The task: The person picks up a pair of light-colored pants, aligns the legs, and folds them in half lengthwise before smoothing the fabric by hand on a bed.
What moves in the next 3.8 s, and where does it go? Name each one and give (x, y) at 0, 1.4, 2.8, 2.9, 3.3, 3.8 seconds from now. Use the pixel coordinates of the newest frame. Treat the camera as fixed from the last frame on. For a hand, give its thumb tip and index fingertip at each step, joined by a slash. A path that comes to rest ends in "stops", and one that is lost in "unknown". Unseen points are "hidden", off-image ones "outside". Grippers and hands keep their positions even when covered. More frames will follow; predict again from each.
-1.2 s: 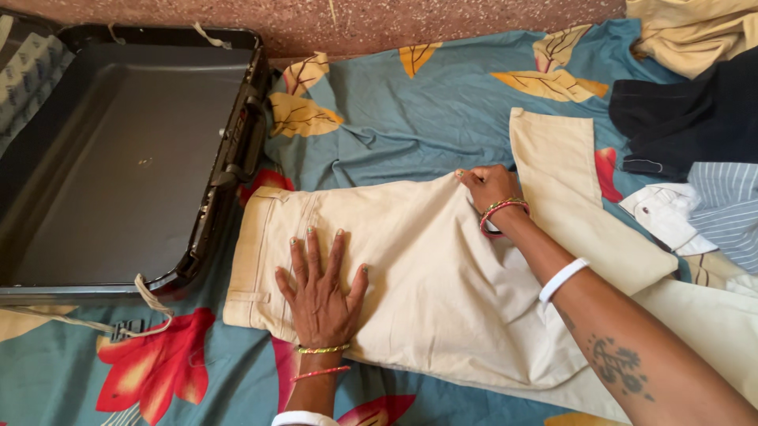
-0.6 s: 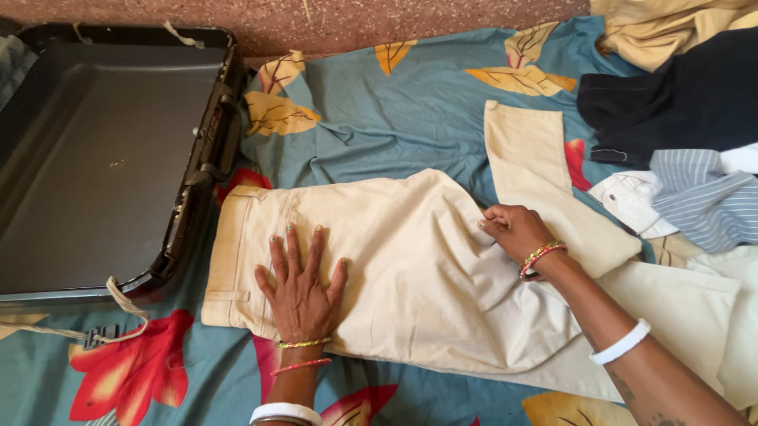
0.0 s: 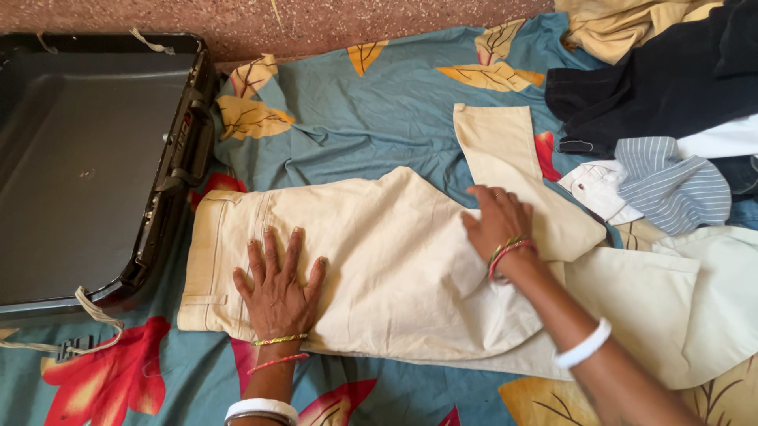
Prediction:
cream-colored pants: (385, 270) (412, 268) (424, 267) stops
left hand: (322, 264)/(296, 229) (413, 274)/(398, 237) (421, 292)/(411, 247) (421, 294)/(411, 248) (421, 292)/(406, 250) (423, 292)/(402, 254)
right hand: (463, 217)/(470, 191) (571, 215)/(584, 208) (574, 348)/(559, 313) (578, 343)/(560, 308) (646, 345)/(630, 333) (620, 385)/(603, 361)

